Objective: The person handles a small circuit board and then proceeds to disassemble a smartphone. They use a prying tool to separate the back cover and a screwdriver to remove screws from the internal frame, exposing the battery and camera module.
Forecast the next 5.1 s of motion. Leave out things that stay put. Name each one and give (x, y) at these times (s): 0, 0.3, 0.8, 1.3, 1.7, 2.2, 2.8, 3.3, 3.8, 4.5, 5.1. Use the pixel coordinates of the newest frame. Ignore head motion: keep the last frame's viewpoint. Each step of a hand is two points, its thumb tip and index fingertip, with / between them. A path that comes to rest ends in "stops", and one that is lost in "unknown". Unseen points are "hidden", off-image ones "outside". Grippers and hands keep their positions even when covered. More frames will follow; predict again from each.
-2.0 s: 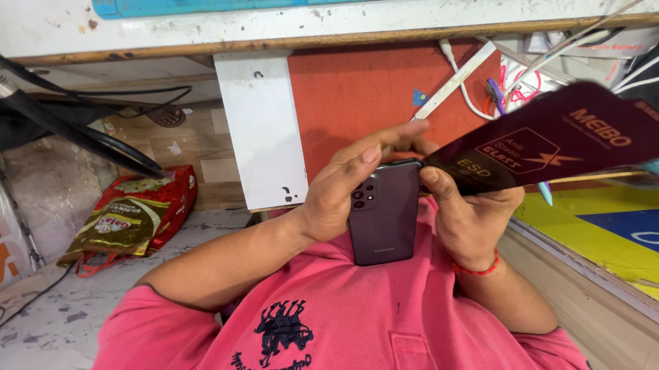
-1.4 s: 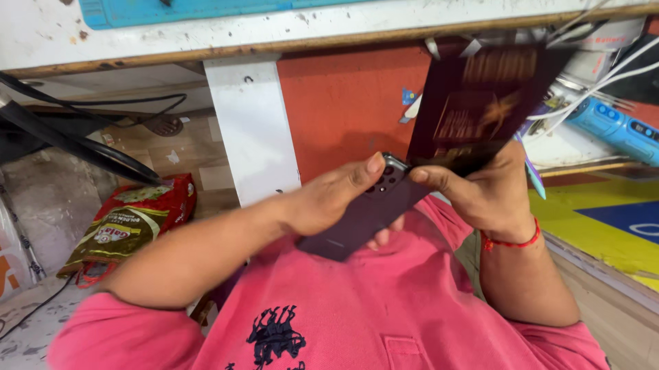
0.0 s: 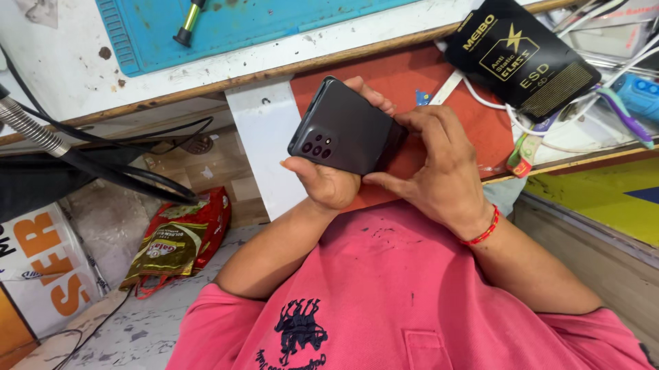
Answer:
smartphone body: (345, 125) (349, 122) (342, 119) (357, 126) (355, 122) (360, 137) (359, 124) (366, 127) (376, 138) (370, 155) (375, 176)
grey phone back cover: (348, 127) (352, 124) (345, 121) (365, 133) (375, 145) (358, 176) (342, 188) (317, 173) (381, 144) (372, 155) (375, 176)
left hand: (278, 165)/(362, 85) (290, 160)/(364, 84) (288, 155)/(360, 79) (305, 170)/(376, 87) (313, 174)/(384, 88) (303, 183)/(377, 95) (291, 170)/(369, 83) (268, 122)/(379, 77) (315, 84)/(393, 62) (329, 77)/(406, 117) (310, 85)/(412, 150)
right hand: (371, 174)/(401, 116) (372, 170)/(403, 119) (367, 168)/(397, 121) (368, 169)/(410, 123) (380, 170)/(402, 136) (382, 185)/(402, 177) (352, 230)/(371, 205) (342, 259)/(337, 204) (409, 116)/(407, 84) (429, 121)/(404, 95) (421, 190)/(389, 124)

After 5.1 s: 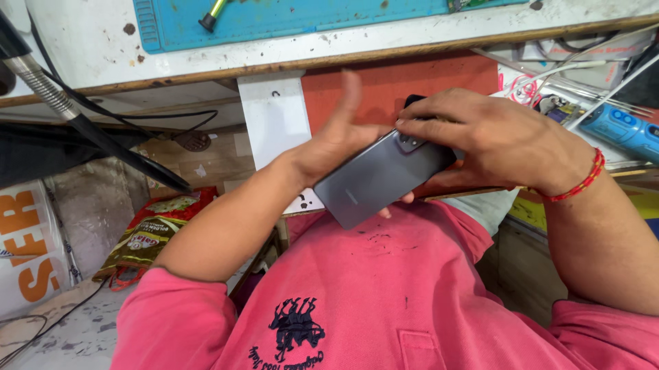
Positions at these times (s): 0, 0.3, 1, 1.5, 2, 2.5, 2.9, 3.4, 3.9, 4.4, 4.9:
smartphone body: (386, 175) (382, 109) (370, 119) (361, 127) (366, 133) (370, 98) (369, 100) (364, 97) (317, 133) (330, 130) (400, 128)
grey phone back cover: (386, 175) (384, 106) (425, 82) (427, 107) (426, 121) (431, 86) (434, 85) (447, 80) (515, 106) (514, 141) (529, 16)
left hand: (336, 78)/(422, 154) (317, 117)/(360, 53) (381, 152)/(378, 61) (367, 88)/(383, 79) (374, 86)/(393, 71) (367, 48)/(388, 63) (365, 42)/(390, 55) (356, 32)/(385, 39) (227, 101)/(304, 69) (247, 116)/(302, 80) (341, 132)/(347, 92)
right hand: (429, 192)/(406, 125) (418, 157)/(437, 81) (440, 113)/(436, 90) (410, 97)/(403, 85) (412, 93)/(405, 79) (419, 81)/(418, 63) (421, 78)/(419, 54) (432, 71)/(427, 45) (511, 82)/(498, 65) (493, 131)/(487, 111) outside

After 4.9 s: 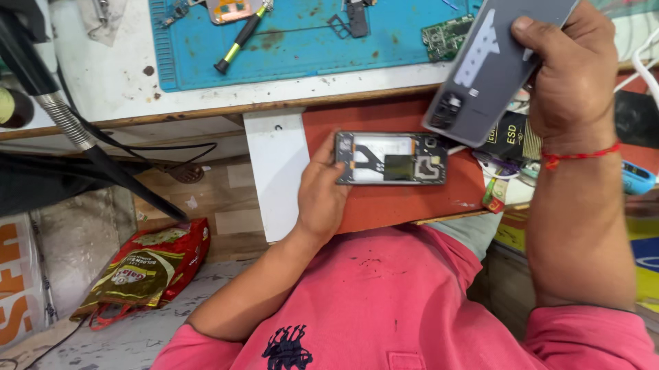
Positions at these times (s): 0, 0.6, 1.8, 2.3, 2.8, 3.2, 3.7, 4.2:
smartphone body: (391, 158) (400, 177) (365, 175) (367, 170) (377, 172) (405, 174) (378, 160) (378, 160)
grey phone back cover: (496, 64) (340, 51) (348, 44) stops
black MEIBO screen protector: (509, 136) (509, 136) (510, 112) (518, 107) stops
black and green screwdriver: (244, 36) (244, 36) (244, 36) (244, 36) (244, 36) (244, 36) (230, 29) (310, 64)
left hand: (339, 161)/(343, 125) (381, 196)/(355, 129) (365, 198)/(363, 148) (378, 191)/(373, 137) (384, 195)/(376, 143) (386, 176)/(373, 133) (218, 57)/(210, 48) (290, 100)/(284, 91)
right hand: (518, 34)/(515, 29) (385, 56)/(394, 54) (491, 135)/(491, 124) (568, 167)/(578, 152) (566, 180)/(556, 172) (493, 164)/(502, 159) (459, 155)/(464, 153) (415, 158)/(424, 146)

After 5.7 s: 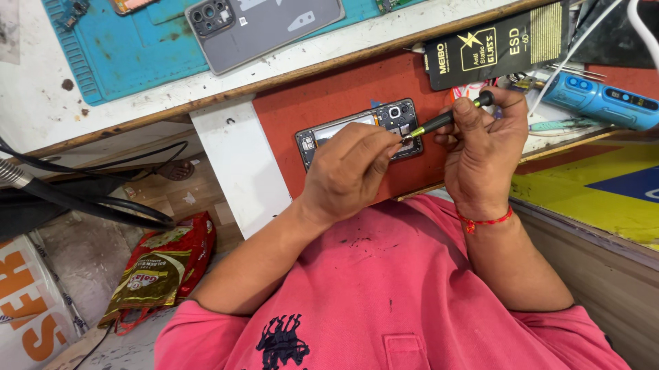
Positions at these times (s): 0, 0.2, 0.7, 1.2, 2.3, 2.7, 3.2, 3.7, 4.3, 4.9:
smartphone body: (358, 134) (358, 134) (370, 137) (371, 136) (370, 138) (336, 118) (368, 133) stops
black and green screwdriver: (445, 119) (457, 115) (469, 101) (460, 100) (441, 85) (446, 88) (454, 92) (434, 92) (434, 81) (435, 69)
left hand: (395, 148)/(394, 137) (404, 148)/(395, 125) (385, 163)/(362, 119) (385, 163)/(363, 119) (386, 168)/(356, 116) (355, 143)/(333, 106) (384, 168)/(359, 107) (384, 168)/(357, 105) (394, 163)/(364, 105) (394, 167)/(363, 107)
right hand: (464, 102)/(488, 90) (484, 99)/(521, 83) (469, 103)/(522, 100) (462, 105)/(509, 103) (434, 91)/(461, 79) (522, 60)/(511, 74) (449, 93)/(463, 89) (431, 94)/(451, 97) (437, 95)/(440, 75) (429, 95)/(433, 72)

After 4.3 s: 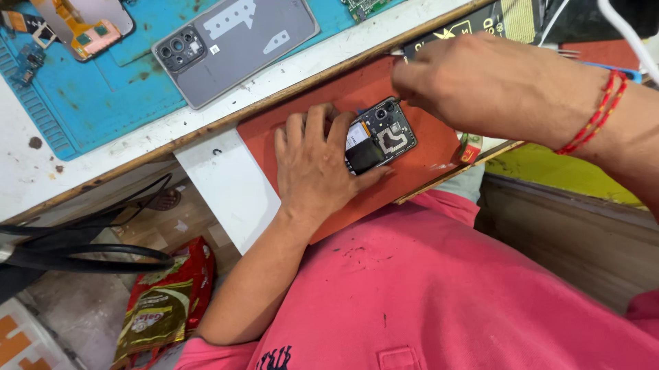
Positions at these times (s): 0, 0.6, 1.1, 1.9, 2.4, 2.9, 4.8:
smartphone body: (362, 142) (362, 147) (361, 147) (357, 150) (358, 145) (372, 145) (348, 169)
black and green screwdriver: (416, 90) (411, 79) (402, 97) (398, 98) (412, 95) (442, 86) (510, 86)
left hand: (389, 174)/(350, 121) (389, 177)/(349, 123) (390, 172)/(345, 125) (385, 168)/(343, 126) (386, 164)/(348, 122) (390, 121)/(377, 98) (264, 98)/(243, 97)
right hand: (421, 103)/(420, 83) (412, 104)/(412, 82) (400, 98)/(409, 79) (400, 101)/(402, 84) (409, 104)/(414, 82) (453, 91)/(458, 85) (530, 89)/(529, 73)

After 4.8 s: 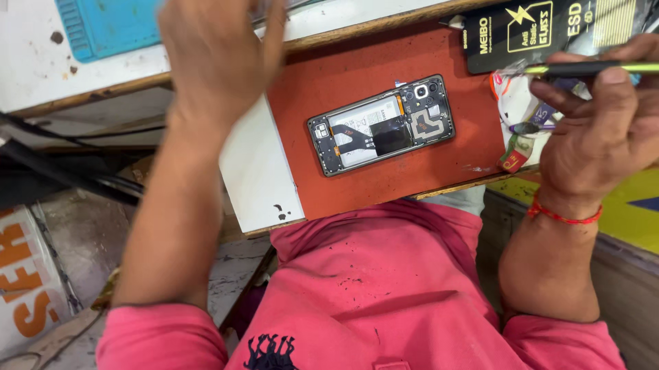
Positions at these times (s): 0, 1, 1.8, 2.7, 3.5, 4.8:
smartphone body: (381, 125) (390, 113) (386, 116) (390, 112) (384, 114) (382, 113)
black and green screwdriver: (587, 69) (511, 75) (482, 73) hidden (467, 59) (448, 64)
left hand: (306, 22)/(284, 14) (398, 162)/(391, 77) (401, 163)/(390, 81) (402, 154)/(394, 75) (397, 158)/(387, 76) (393, 158)/(383, 74)
right hand: (613, 75)/(615, 57) (490, 76)/(568, 75) (467, 85)/(498, 66) (465, 94)/(476, 75) (455, 75)/(466, 60) (451, 66)/(461, 39)

